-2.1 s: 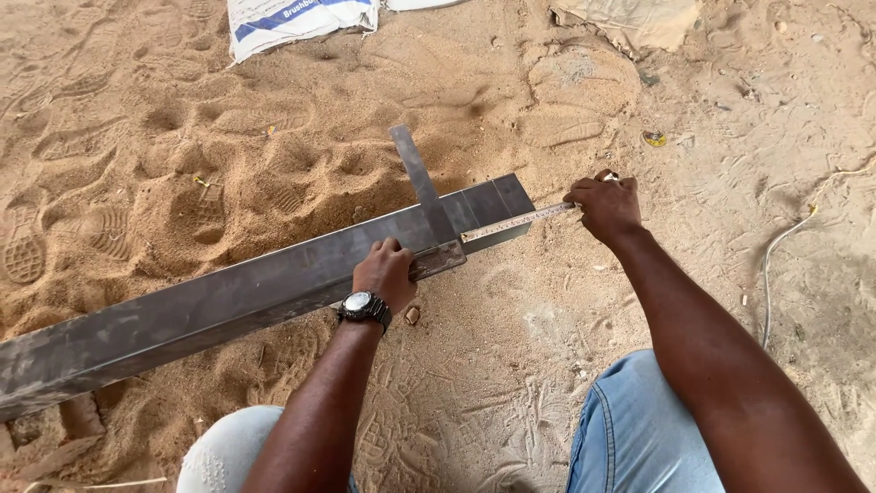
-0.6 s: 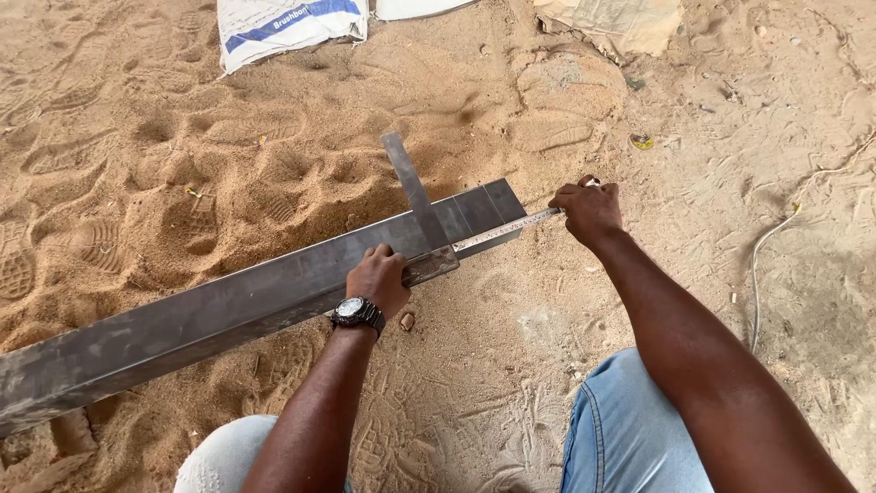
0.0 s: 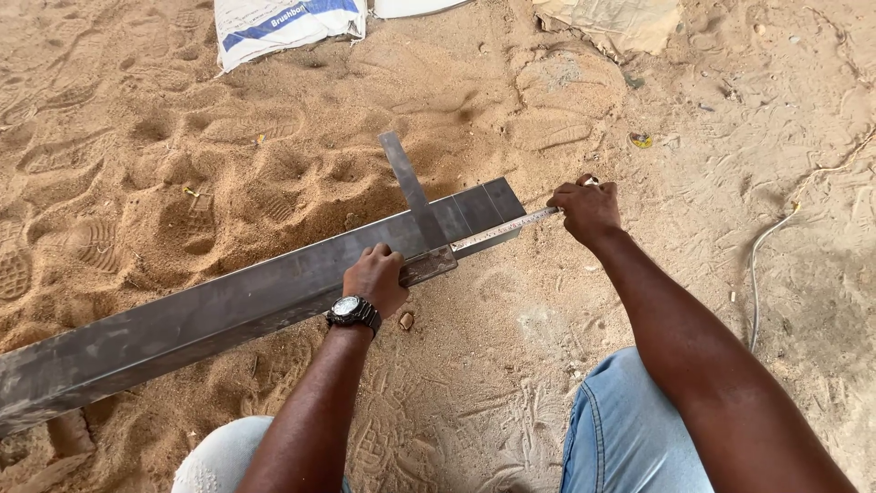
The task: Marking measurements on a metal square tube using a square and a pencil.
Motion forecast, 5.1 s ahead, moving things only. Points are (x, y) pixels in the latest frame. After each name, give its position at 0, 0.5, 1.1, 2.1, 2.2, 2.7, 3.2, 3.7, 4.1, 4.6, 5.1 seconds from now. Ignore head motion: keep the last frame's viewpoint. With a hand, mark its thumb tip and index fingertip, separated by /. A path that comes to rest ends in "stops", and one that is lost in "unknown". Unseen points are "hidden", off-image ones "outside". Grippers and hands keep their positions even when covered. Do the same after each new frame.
white tape measure: (587, 189) (587, 189) (594, 189) (588, 329) stops
small white chalk pencil: hidden hidden (569, 205) (496, 187) (474, 189) (437, 200) (438, 203) (470, 242) (443, 199) (442, 208) hidden
right hand: (568, 213)/(551, 210) (568, 212)/(551, 210) (567, 212)/(558, 205) (496, 194)/(496, 181) (475, 194)/(476, 184) (440, 202)/(440, 195) (439, 201)/(440, 202) (472, 241)/(474, 241) (447, 199)/(449, 195) (444, 207)/(447, 209) (482, 193)/(485, 192)

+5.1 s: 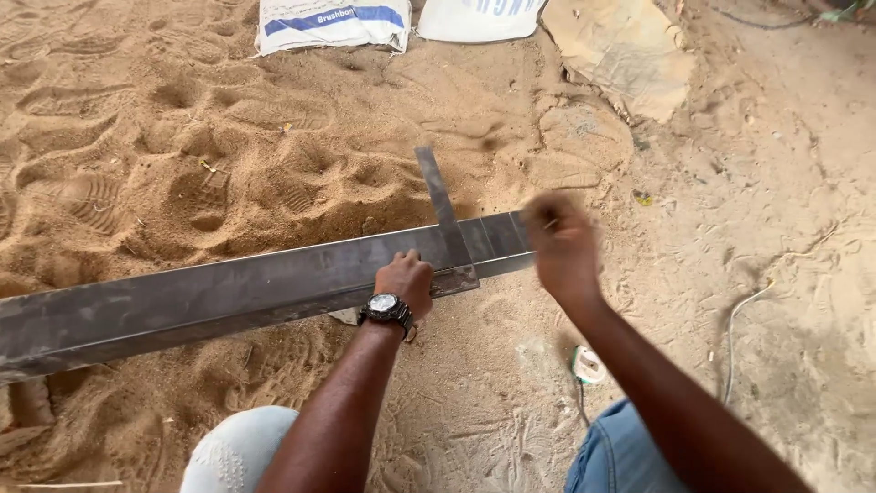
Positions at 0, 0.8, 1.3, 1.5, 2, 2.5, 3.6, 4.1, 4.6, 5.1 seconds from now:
steel try square: (450, 229) (448, 224) (444, 224) (436, 224) (464, 235) (486, 247) (476, 240) (480, 245) stops
left hand: (418, 290)/(421, 283) (421, 285)/(423, 272) (408, 285)/(411, 275) (411, 281)/(411, 277) (427, 293)/(428, 273) (425, 302)/(441, 275) (470, 267)/(458, 266) stops
right hand: (528, 223)/(530, 223) (774, 188)/(780, 187) (860, 142)/(864, 144) (830, 152)/(832, 155) (582, 246)/(581, 244) (481, 281)/(471, 288) (467, 283)/(460, 288) (468, 286)/(462, 291) (523, 273)/(515, 275) (553, 253)/(555, 243)

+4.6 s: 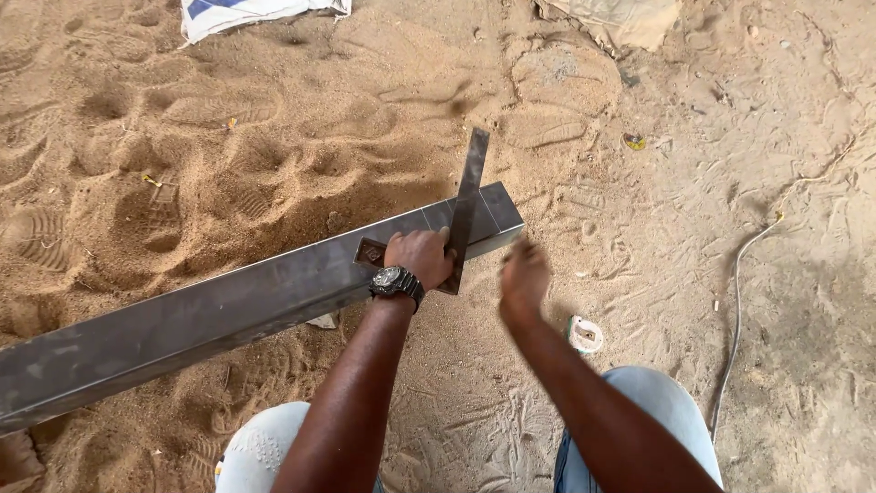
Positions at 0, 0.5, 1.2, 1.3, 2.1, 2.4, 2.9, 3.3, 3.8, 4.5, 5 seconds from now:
small white chalk pencil: hidden (538, 221) (544, 216) (543, 216) (532, 218) (532, 218) (528, 216) (524, 217) stops
right hand: (514, 245)/(506, 247) (544, 219)/(546, 207) (542, 216)/(555, 205) (542, 216)/(554, 205) (533, 220)/(543, 208) (532, 219)/(543, 208) (530, 218)/(536, 212) (529, 218)/(532, 213) stops

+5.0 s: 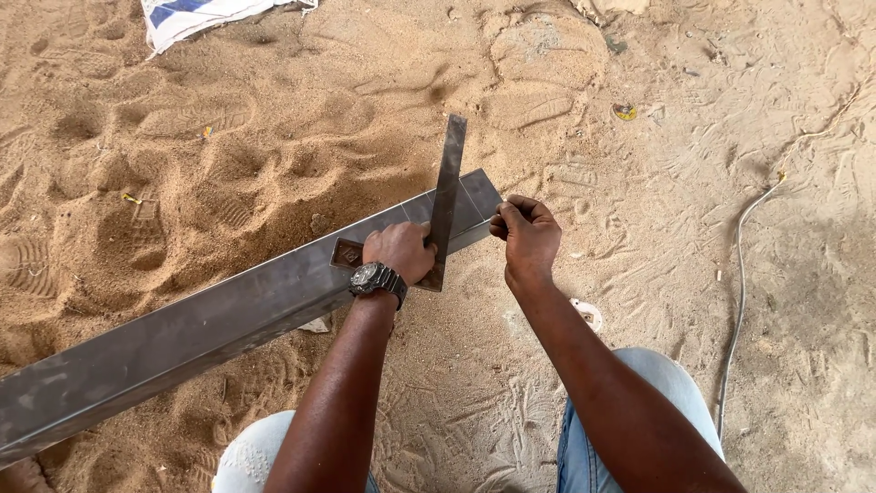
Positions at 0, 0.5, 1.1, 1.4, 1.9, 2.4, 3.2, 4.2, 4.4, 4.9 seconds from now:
small white chalk pencil: (500, 204) (497, 206) (491, 210) (486, 212) (481, 215) (470, 178) (465, 171) (468, 228) (495, 201) (477, 195)
left hand: (430, 248)/(435, 239) (434, 248)/(434, 239) (437, 247)/(435, 241) (440, 248)/(434, 242) (440, 248)/(434, 242) (438, 242)/(434, 240) (439, 243)/(434, 241) (437, 243)/(437, 238) (423, 237)/(425, 236) (422, 238)/(417, 217)
right hand: (505, 206)/(508, 200) (503, 207)/(506, 200) (493, 210)/(495, 206) (488, 214)/(488, 209) (485, 217)/(487, 212) (472, 178)/(474, 174) (466, 172)/(467, 172) (470, 229)/(472, 227) (498, 203)/(499, 203) (478, 194)/(481, 192)

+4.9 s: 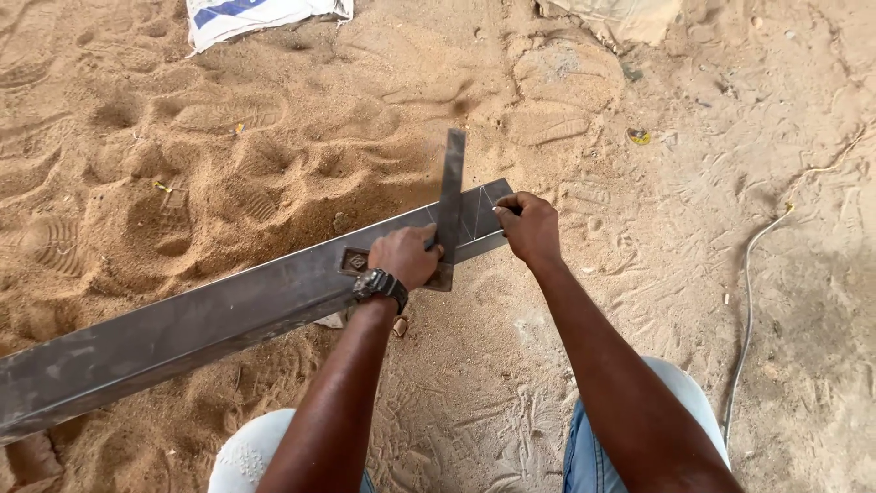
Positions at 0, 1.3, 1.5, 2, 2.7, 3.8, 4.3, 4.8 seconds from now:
steel try square: (448, 222) (463, 229) stops
small white chalk pencil: (495, 210) (501, 212) (500, 213) (494, 219) (482, 192) (482, 233) (473, 238) (504, 226)
left hand: (442, 247)/(438, 228) (451, 260)/(454, 251) (452, 260)/(454, 251) (453, 258)/(452, 254) (453, 257)/(448, 256) (451, 256)/(451, 254) (451, 256)/(451, 255) (447, 253)/(447, 247)
right hand: (497, 209)/(499, 208) (503, 211)/(506, 213) (502, 213)/(505, 214) (497, 218)/(500, 216) (483, 193)/(485, 189) (482, 236)/(484, 233) (473, 240)/(477, 235) (506, 227)/(507, 228)

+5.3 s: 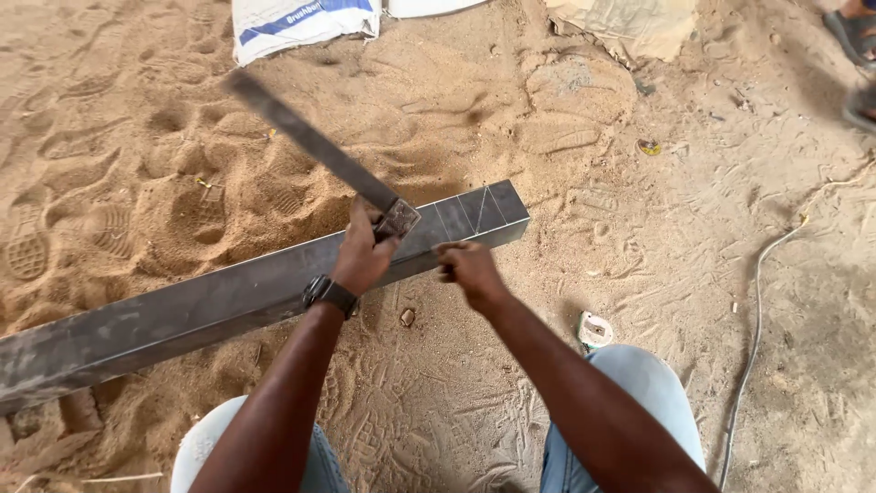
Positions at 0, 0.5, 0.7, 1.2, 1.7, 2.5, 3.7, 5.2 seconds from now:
steel try square: (353, 175) (391, 260) (396, 287) (427, 250) (433, 252) (433, 262) (426, 255) (427, 255)
left hand: (390, 232)/(372, 195) (403, 284)/(413, 276) (403, 299)/(422, 286) (388, 303)/(384, 316) (385, 298)/(372, 289) stops
right hand: (444, 254)/(436, 251) (414, 279)/(413, 281) (416, 301)/(411, 296) (416, 288)/(414, 287) (425, 282)/(424, 289) (442, 285)/(436, 283) (442, 281)/(437, 283) (449, 278)/(447, 277)

